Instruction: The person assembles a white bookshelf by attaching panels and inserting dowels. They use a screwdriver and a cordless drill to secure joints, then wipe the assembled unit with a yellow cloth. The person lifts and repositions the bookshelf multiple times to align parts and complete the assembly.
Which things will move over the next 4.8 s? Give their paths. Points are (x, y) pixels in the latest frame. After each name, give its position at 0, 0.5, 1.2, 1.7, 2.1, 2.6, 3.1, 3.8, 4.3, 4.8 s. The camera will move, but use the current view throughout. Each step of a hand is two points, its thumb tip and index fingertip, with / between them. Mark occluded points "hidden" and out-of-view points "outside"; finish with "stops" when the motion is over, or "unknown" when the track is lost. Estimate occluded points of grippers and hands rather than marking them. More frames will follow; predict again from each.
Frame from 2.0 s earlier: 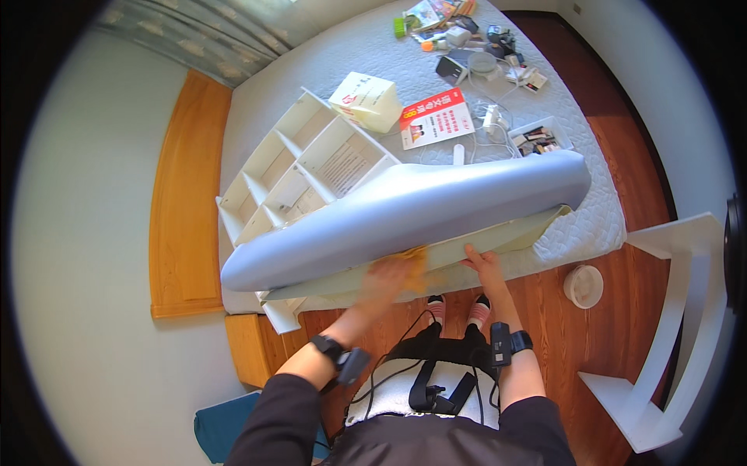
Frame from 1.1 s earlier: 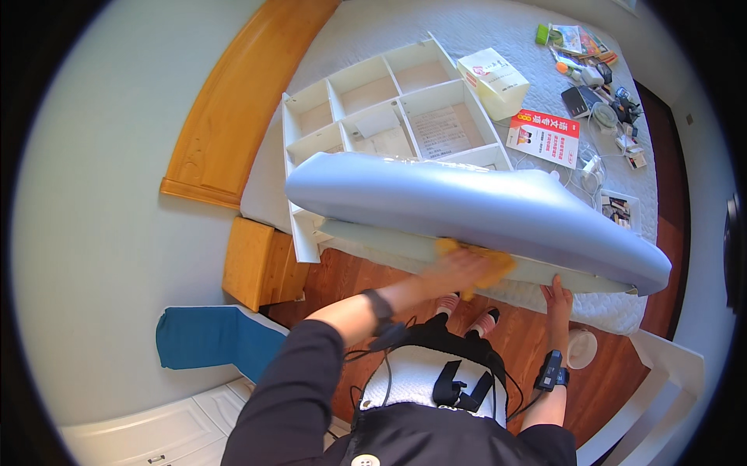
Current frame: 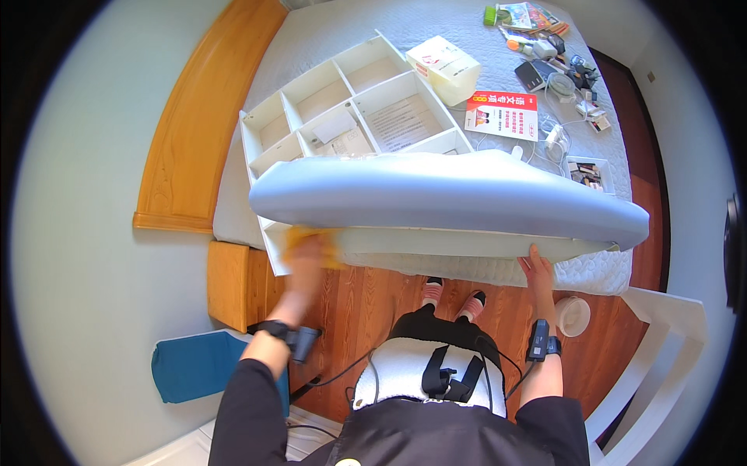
green and blue covered panel: (446, 221) (449, 227) (437, 224) (436, 220) (448, 218) (465, 217) (466, 205) (482, 216) (473, 227) (454, 226)
yellow cloth: (310, 246) (527, 269) (292, 270) (390, 249) (252, 257) (646, 255) (209, 260) (557, 243) (589, 273) (342, 252)
left hand: (322, 263)/(324, 253) (512, 282)/(531, 265) (293, 271)/(299, 263) (393, 257)/(403, 240) (241, 265)/(244, 252) (623, 290)/(636, 282) (237, 251)/(225, 251) (561, 257)/(556, 257) (583, 276)/(599, 263) (335, 259)/(344, 248)
right hand: (535, 247)/(528, 247) (533, 257)/(526, 253) (536, 253)/(529, 253) (540, 252)/(532, 251) (534, 247)/(526, 251) (518, 253)/(516, 245) (523, 232)/(513, 237) (516, 246)/(506, 247) (509, 264)/(505, 257) (524, 253)/(515, 251)

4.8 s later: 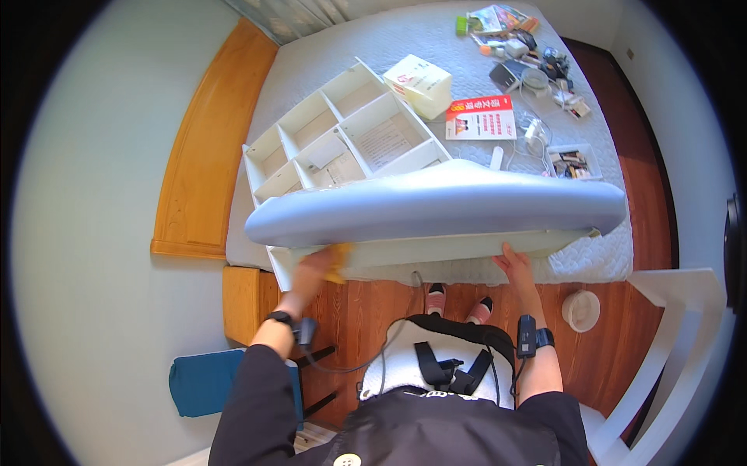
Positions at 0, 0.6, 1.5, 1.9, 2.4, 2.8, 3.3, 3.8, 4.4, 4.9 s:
green and blue covered panel: (434, 227) (425, 233) (417, 221) (423, 223) (435, 231) (448, 234) (449, 235) (433, 271) (428, 284) (436, 229)
yellow cloth: (333, 261) (424, 261) (308, 291) (395, 270) (391, 270) (596, 260) (378, 269) (234, 297) (428, 194) (428, 194)
left hand: (327, 267)/(334, 257) (395, 268)/(406, 256) (285, 288)/(285, 289) (334, 276)/(332, 270) (404, 264)/(403, 261) (609, 276)/(623, 264) (388, 281)/(401, 261) (223, 286)/(221, 295) (256, 265)/(248, 270) (232, 233)/(253, 225)
right hand: (506, 245)/(499, 244) (519, 247)/(513, 252) (528, 238)/(522, 239) (530, 244)/(523, 245) (520, 251)/(515, 253) (509, 274)/(503, 275) (483, 259)/(475, 257) (513, 285)/(510, 278) (539, 301)/(541, 295) (578, 270)/(582, 260)

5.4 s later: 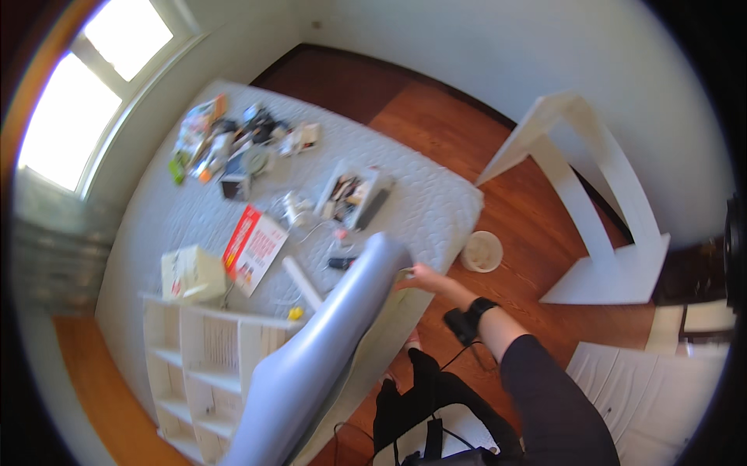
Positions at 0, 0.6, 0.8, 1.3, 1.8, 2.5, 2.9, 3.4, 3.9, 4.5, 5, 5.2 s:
green and blue covered panel: (338, 373) (417, 280) (513, 240) (634, 204) (637, 194) (622, 188) (624, 188) (632, 194) (630, 180) (599, 183) (615, 148) (607, 156)
left hand: (210, 461)/(214, 446) (130, 271)/(136, 256) (136, 164)/(140, 156) outside (564, 40)/(543, 36) (576, 75)/(560, 73) (576, 80)/(562, 78) (577, 88)/(564, 85) (573, 87)/(564, 85) (585, 88)/(575, 86) (570, 99)/(563, 103) (572, 112)/(570, 116)
right hand: (396, 289)/(393, 271) (536, 237)/(536, 231) (602, 224)/(593, 219) (688, 221)/(670, 222) (678, 245)/(664, 255) (654, 274)/(643, 287) (657, 273)/(647, 286) (665, 280)/(656, 291) (670, 279)/(657, 270) (655, 250)/(656, 281) (656, 228)/(653, 248) (648, 258)/(639, 271)

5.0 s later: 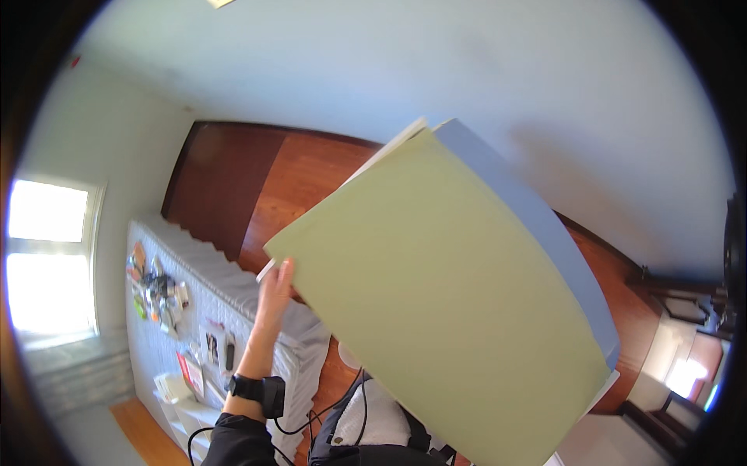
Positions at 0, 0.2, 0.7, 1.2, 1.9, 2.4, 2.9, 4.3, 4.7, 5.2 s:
green and blue covered panel: (453, 283) (444, 291) (466, 292) (459, 283) (451, 276) (488, 317) (483, 327) (479, 331) (484, 326) (486, 327)
left hand: (294, 259)/(295, 260) (311, 274)/(324, 267) (332, 275)/(344, 267) (335, 281)/(344, 275) (321, 272)/(336, 269) (308, 251)/(323, 258) (301, 230)/(312, 237) (290, 247)/(302, 250) (292, 242)/(305, 248) (309, 256)/(325, 268)
right hand: (508, 432)/(517, 433) (509, 435)/(509, 430) (510, 420)/(497, 418) (507, 416)/(496, 420) (522, 429)/(521, 423) (481, 458)/(473, 443) (491, 437)/(490, 425) (475, 451)/(475, 437) (474, 443)/(474, 431) (475, 441)/(472, 429)

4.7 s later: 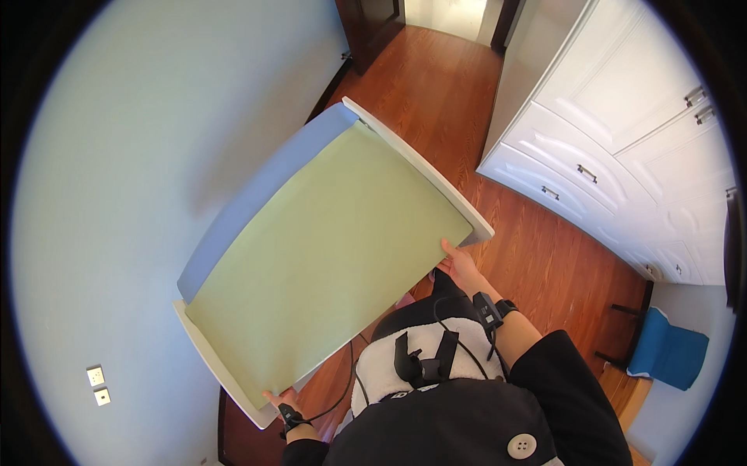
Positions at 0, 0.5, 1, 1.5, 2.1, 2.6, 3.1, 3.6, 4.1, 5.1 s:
green and blue covered panel: (313, 245) (317, 242) (324, 235) (330, 229) (313, 241) (307, 266) (298, 267) (312, 251) (314, 234) (292, 252)
left hand: (260, 389)/(270, 381) (270, 380)/(285, 369) (337, 318)/(352, 316) (333, 319)/(349, 321) (345, 321)/(353, 317) (355, 309)/(363, 304) (361, 303)/(376, 299) (272, 410)/(265, 415) (284, 406)/(280, 406) (456, 417)/(456, 412)
right hand: (444, 240)/(438, 239) (444, 238)/(439, 241) (440, 243)/(429, 247) (462, 246)/(452, 245) (466, 216)/(453, 216) (448, 277)/(434, 253) (433, 222)/(433, 245) (444, 203)/(443, 227) (445, 189)/(450, 206) (411, 196)/(406, 205)

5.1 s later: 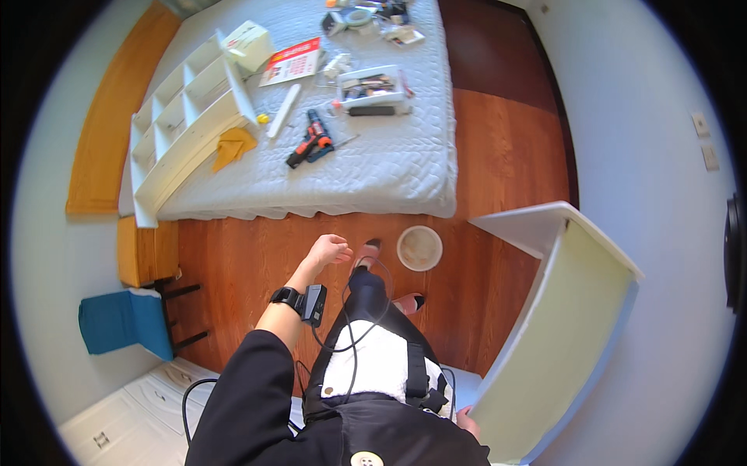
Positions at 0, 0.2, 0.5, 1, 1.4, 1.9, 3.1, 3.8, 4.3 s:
green and blue covered panel: (554, 349) (570, 334) (579, 328) (581, 361) (561, 366) (560, 341) (554, 344) (556, 342) (545, 357)
left hand: (347, 245)/(347, 243) (314, 233)/(317, 233) (300, 206)/(301, 208) (283, 140)/(280, 141) (273, 142)/(269, 142) (334, 172)/(336, 167) (318, 220)/(317, 218) (498, 171)/(493, 173) (567, 199)/(563, 200)
right hand: (471, 426)/(472, 417) (481, 413)/(484, 406) (501, 397)/(500, 391) (511, 407)/(515, 402) (525, 386)/(511, 382) (514, 373)/(502, 359) (518, 347)/(503, 339) (517, 354)/(500, 346) (497, 388)/(484, 378)

